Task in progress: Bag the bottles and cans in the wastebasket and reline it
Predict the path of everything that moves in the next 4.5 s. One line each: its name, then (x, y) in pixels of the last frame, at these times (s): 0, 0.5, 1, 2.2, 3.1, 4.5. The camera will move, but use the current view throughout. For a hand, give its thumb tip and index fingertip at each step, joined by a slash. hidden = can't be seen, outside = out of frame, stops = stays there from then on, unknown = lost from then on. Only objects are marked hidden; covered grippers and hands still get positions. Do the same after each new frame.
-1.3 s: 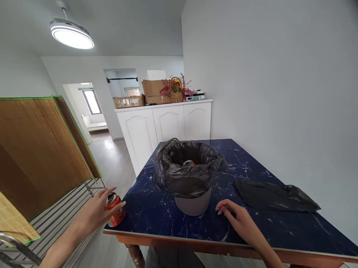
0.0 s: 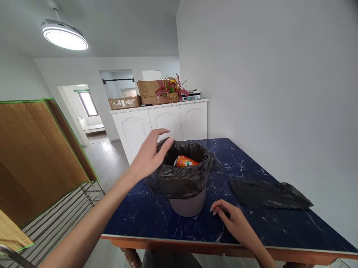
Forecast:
filled black trash bag: (183, 173) (183, 173) (183, 173) (183, 173) (181, 158) (183, 132)
right hand: (216, 206)/(211, 211) (215, 206)/(211, 211) (215, 206)/(211, 211) (217, 182)/(212, 185) (198, 142)/(203, 147) (196, 114)/(201, 118)

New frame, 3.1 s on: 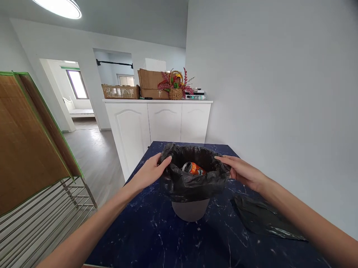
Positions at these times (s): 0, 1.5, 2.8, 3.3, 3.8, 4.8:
filled black trash bag: (194, 177) (198, 144) (197, 132) (197, 97) (131, 157) (132, 200)
left hand: (173, 159)/(168, 166) (184, 114)/(181, 120) (164, 93)/(162, 96) (121, 19)/(111, 13) unknown
right hand: (214, 158)/(219, 164) (213, 122)/(219, 128) (229, 95)/(235, 94) (266, 45)/(284, 43) (241, 60)/(267, 51) (214, 138)/(225, 135)

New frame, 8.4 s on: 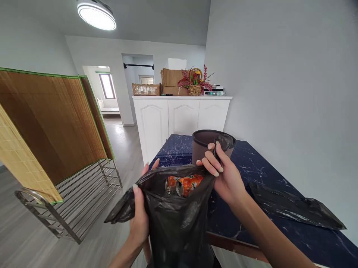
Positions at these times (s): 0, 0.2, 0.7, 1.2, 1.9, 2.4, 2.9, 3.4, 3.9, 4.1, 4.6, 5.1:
filled black trash bag: (175, 214) (171, 214) (181, 225) (183, 228) (189, 224) (176, 217) (177, 221) (177, 229) (176, 226) (174, 227) (174, 227) (171, 225)
left hand: (138, 183)/(150, 168) (132, 167)/(149, 171) (179, 184)/(178, 198) (177, 195)/(183, 192) (186, 199)/(189, 201) (159, 174)/(163, 191) (177, 193)/(178, 205) (174, 205)/(181, 206) (171, 199)/(172, 205) (170, 194)/(168, 201) (172, 187)/(179, 195) (168, 172)/(173, 177)
right hand: (215, 142)/(210, 149) (221, 146)/(217, 154) (182, 178)/(182, 183) (178, 172)/(167, 183) (187, 161)/(177, 178) (190, 168)/(186, 178) (180, 183)/(181, 196) (167, 192)/(164, 191) (176, 186)/(175, 204) (180, 197)/(172, 202) (184, 189)/(176, 192) (185, 193)/(174, 192)

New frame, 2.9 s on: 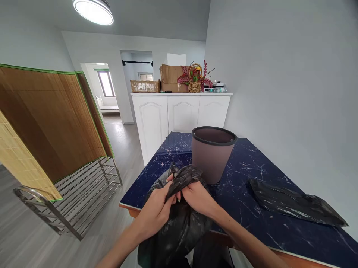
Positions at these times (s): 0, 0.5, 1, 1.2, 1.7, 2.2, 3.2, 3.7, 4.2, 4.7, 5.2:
filled black trash bag: (175, 220) (175, 227) (175, 225) (173, 225) (173, 226) (169, 223) (164, 225) (207, 218) (290, 168) (255, 156) (256, 159)
left hand: (175, 192)/(177, 203) (172, 203)/(180, 204) (169, 197)/(170, 203) (168, 192)/(165, 199) (170, 185)/(177, 193) (166, 170)/(171, 175) (145, 176)/(148, 174) (132, 176)/(142, 176) (162, 183)/(162, 184) (168, 174)/(168, 176) (170, 171)/(167, 174)
right hand: (179, 181)/(179, 194) (165, 190)/(161, 189) (173, 183)/(173, 202) (178, 195)/(170, 200) (183, 187)/(174, 190) (184, 191)/(171, 191) (170, 203)/(167, 196) (225, 199)/(226, 201) (323, 156)/(329, 155) (269, 144)/(270, 149) (259, 161)/(270, 152)

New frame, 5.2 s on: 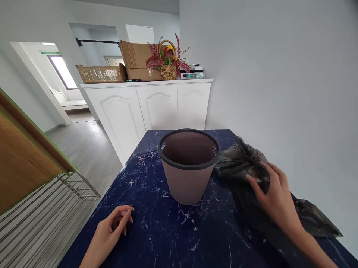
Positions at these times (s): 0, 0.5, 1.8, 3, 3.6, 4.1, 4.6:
empty black trash bag: (296, 217) (296, 217) (268, 210) outside (200, 263) (181, 266) (180, 265)
left hand: (132, 213)/(133, 212) (135, 214)/(134, 212) (134, 222)/(136, 216) (148, 237)/(149, 226) outside (169, 261)/outside (147, 248)/(132, 262)
right hand: (250, 178)/(261, 162) (236, 220)/(237, 202) (234, 224)/(230, 206) outside outside/(247, 224) outside/(205, 241) outside

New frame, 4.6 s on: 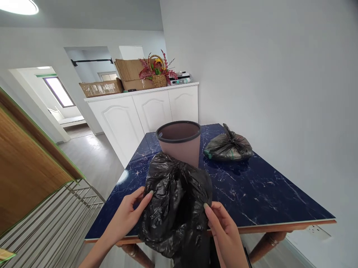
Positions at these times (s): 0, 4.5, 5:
empty black trash bag: (177, 207) (161, 139) (166, 135)
left hand: (152, 193)/(143, 206) (121, 114)/(115, 109) (165, 127)/(167, 123)
right hand: (206, 206)/(204, 209) (164, 135)/(163, 131) (173, 104)/(176, 113)

